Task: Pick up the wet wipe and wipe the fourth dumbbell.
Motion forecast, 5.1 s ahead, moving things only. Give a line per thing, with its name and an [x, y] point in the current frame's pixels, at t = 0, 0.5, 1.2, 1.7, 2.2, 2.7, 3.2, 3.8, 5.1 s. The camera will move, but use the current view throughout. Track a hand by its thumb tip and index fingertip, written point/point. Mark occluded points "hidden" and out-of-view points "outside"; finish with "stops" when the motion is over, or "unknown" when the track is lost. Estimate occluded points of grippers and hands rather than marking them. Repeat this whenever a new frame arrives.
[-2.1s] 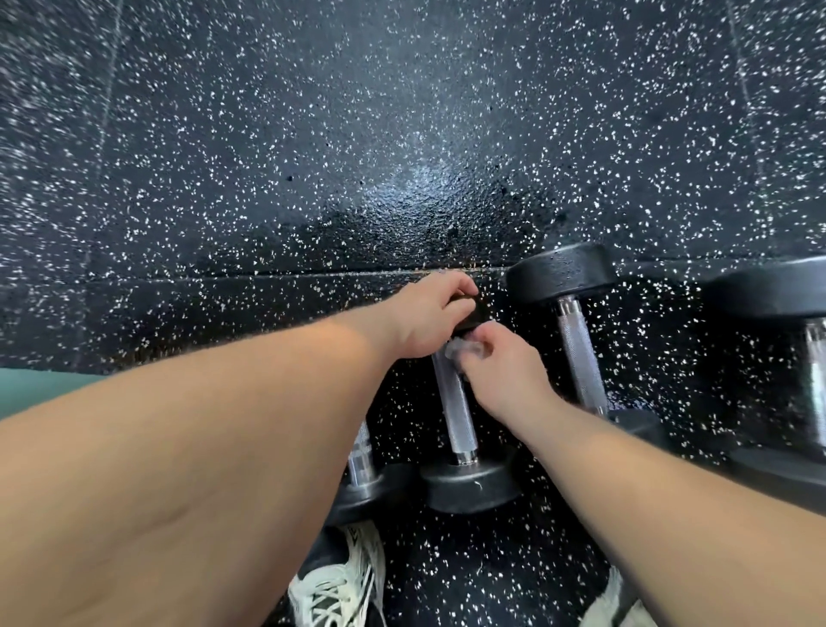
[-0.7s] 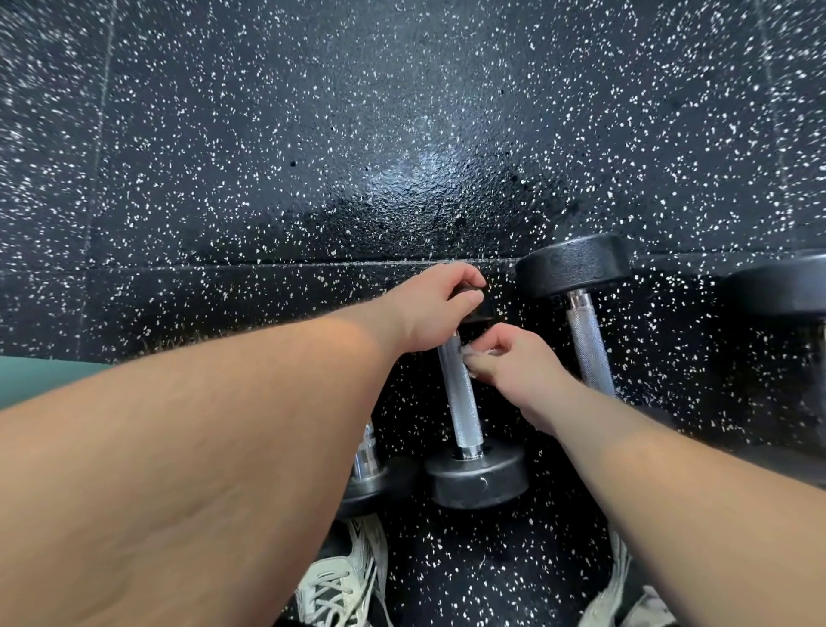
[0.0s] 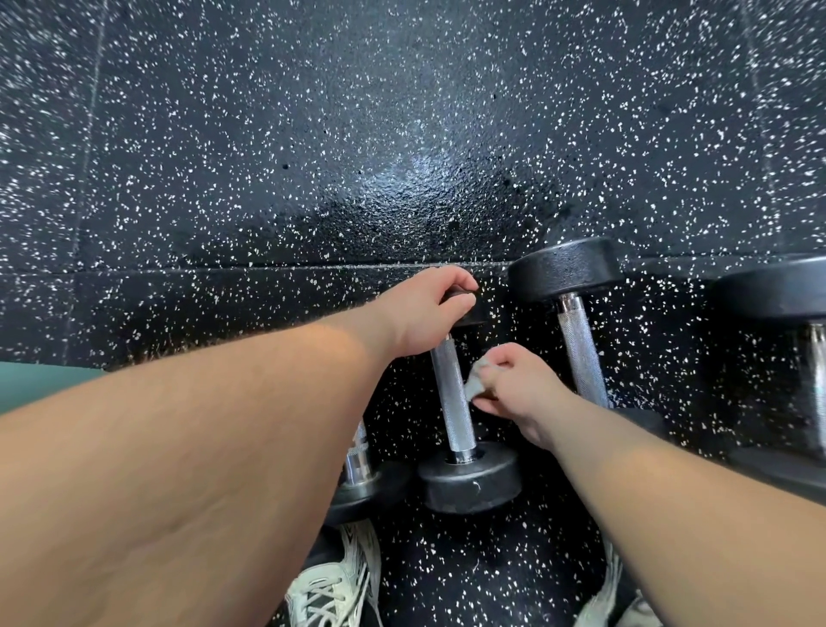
white wet wipe: [476, 380] [432, 377] [470, 405] [479, 380] [586, 279] [657, 342] [702, 330] [637, 298] [571, 314]
left hand: [470, 292]/[477, 287] [471, 292]/[477, 286] [469, 293]/[477, 288] [469, 298]/[456, 297] [616, 286]/[564, 297] [599, 327]/[615, 332] [648, 311]/[644, 322] [664, 309]/[644, 300] [597, 349]/[540, 351]
right hand: [477, 370]/[475, 369] [458, 364]/[438, 351] [473, 399]/[453, 392] [493, 372]/[479, 374] [587, 284]/[582, 281] [714, 337]/[689, 277] [784, 317]/[745, 339] [638, 326]/[622, 334] [601, 307]/[597, 294]

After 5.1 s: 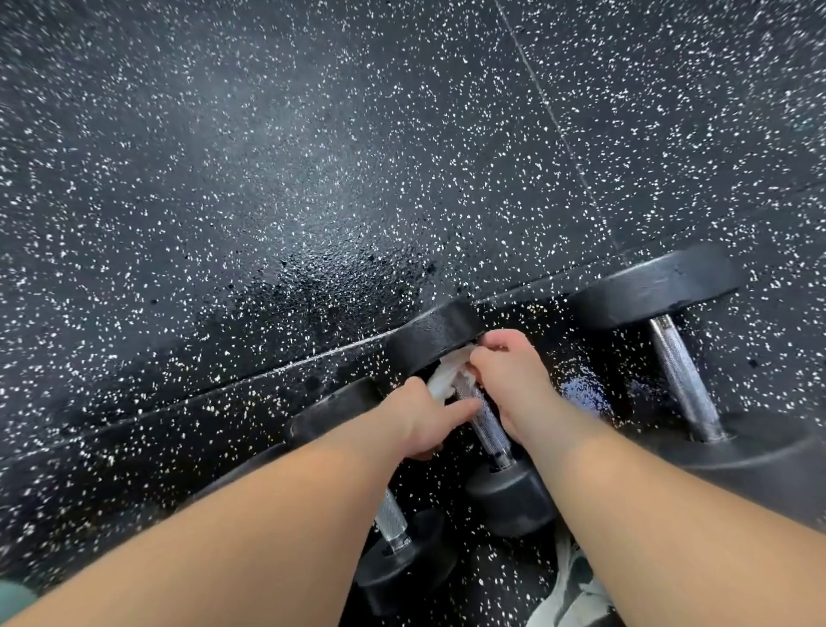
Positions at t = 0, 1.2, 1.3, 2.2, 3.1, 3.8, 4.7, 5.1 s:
left hand: [478, 402]/[437, 412] [444, 294]/[455, 298] [441, 295]/[453, 299] [449, 290]/[455, 301] stops
right hand: [473, 359]/[469, 346] [443, 369]/[448, 370] [463, 371]/[453, 382] [443, 357]/[440, 374] [440, 377]/[432, 381] [458, 360]/[445, 367] [463, 373]/[464, 387] [431, 364]/[445, 366]

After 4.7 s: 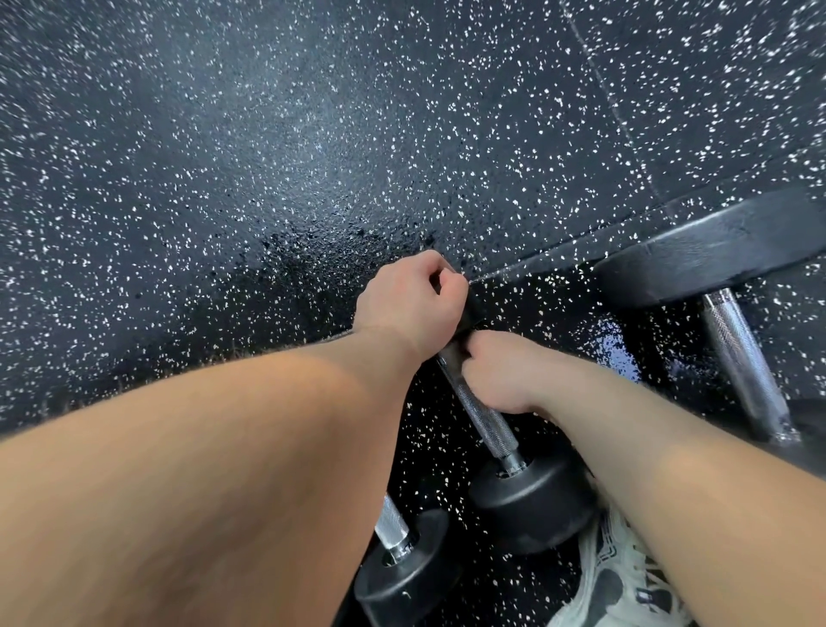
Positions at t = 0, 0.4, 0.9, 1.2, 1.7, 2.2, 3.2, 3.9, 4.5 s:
white wet wipe: [452, 358] [442, 355] [449, 357] [448, 358] [448, 358] [477, 332] hidden [449, 355] [457, 360]
right hand: [467, 363]/[468, 379] [429, 354]/[448, 353] [426, 354]/[428, 361] [441, 350]/[453, 350] [435, 360]/[430, 375] [458, 347]/[450, 350] [451, 347]/[457, 355] [444, 355]/[449, 363] [464, 347]/[434, 371]

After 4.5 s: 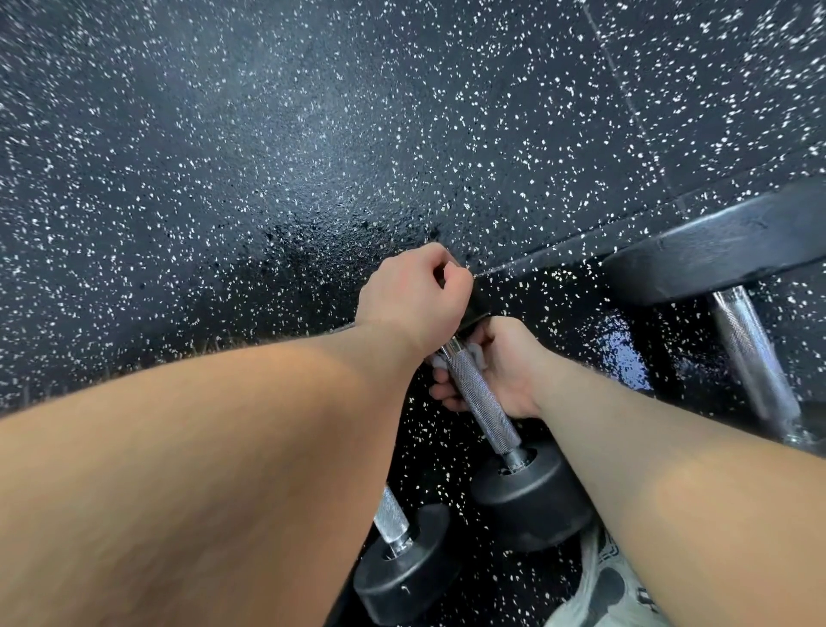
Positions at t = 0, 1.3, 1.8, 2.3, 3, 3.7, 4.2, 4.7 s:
white wet wipe: [461, 356] hidden [451, 354] [544, 407] hidden hidden hidden [514, 435]
left hand: [451, 265]/[455, 276] [451, 265]/[456, 277] [453, 262]/[456, 274] [458, 257]/[452, 278] [467, 257]/[459, 269] stops
right hand: [468, 342]/[437, 366] [429, 358]/[458, 348] [430, 353]/[444, 356] [533, 367]/[540, 387] [537, 416]/[531, 424] [490, 462]/[522, 420] [500, 468]/[519, 396] [523, 426]/[498, 364]

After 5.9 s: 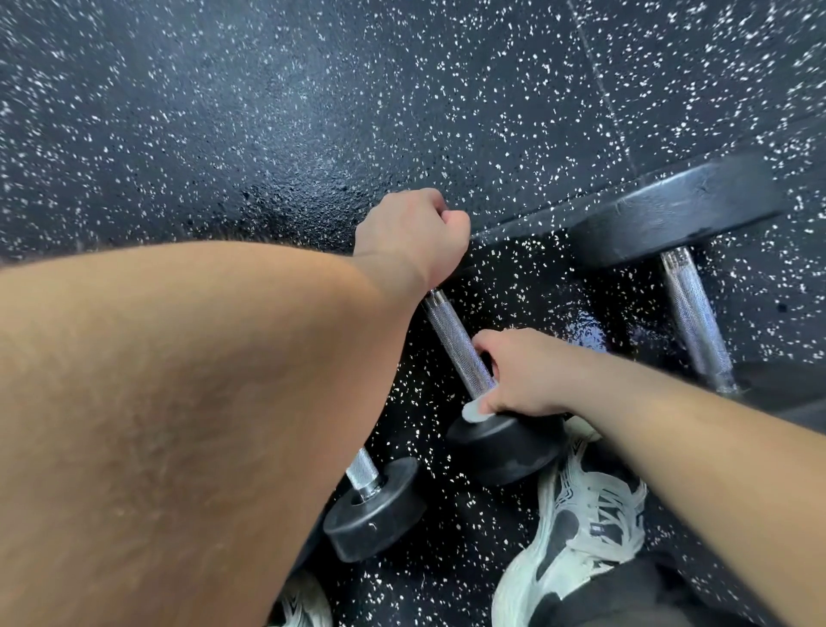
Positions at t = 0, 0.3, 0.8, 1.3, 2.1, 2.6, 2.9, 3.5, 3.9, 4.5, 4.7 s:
white wet wipe: [476, 411] [463, 410] [470, 407] [462, 402] [479, 412] [494, 394] [503, 384] [491, 404] [486, 411] [470, 344] [469, 342]
left hand: [446, 209]/[440, 227] [447, 211]/[444, 225] [445, 211]/[441, 227] [442, 211]/[441, 224] [438, 214]/[435, 226] [430, 221]/[432, 233] stops
right hand: [463, 419]/[474, 358] [459, 411]/[485, 358] [477, 424]/[467, 373] [460, 410]/[472, 375] [454, 421]/[465, 405] [452, 416]/[475, 372] [498, 377]/[515, 365] [493, 401]/[483, 368] [474, 395]/[471, 349] [451, 331]/[457, 328] [459, 327]/[463, 321]

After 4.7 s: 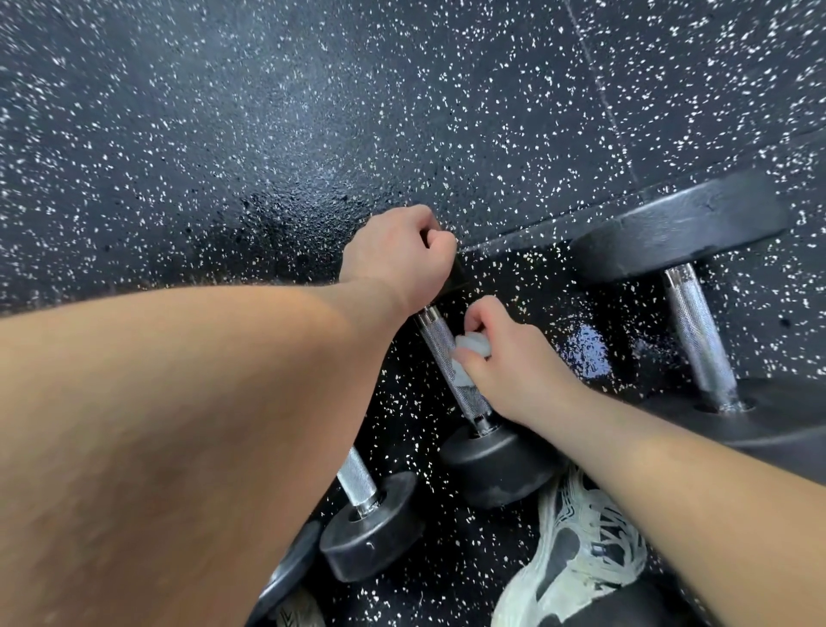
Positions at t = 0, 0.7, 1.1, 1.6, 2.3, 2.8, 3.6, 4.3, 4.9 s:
white wet wipe: [470, 357] [447, 320] [438, 334] [484, 424] [433, 334] [479, 415] [455, 333] [474, 359] [449, 375]
left hand: [433, 231]/[435, 241] [434, 233]/[435, 245] [434, 232]/[436, 243] [433, 229]/[435, 241] [439, 226]/[439, 238] [438, 227]/[435, 239] [435, 232]/[437, 244] [434, 231]/[437, 243] [440, 307]/[420, 265]
right hand: [459, 342]/[463, 335] [439, 316]/[441, 319] [432, 336]/[439, 336] [478, 427]/[481, 424] [435, 330]/[422, 329] [467, 422]/[470, 425] [452, 333]/[447, 331] [471, 370]/[469, 367] [431, 366]/[456, 401]

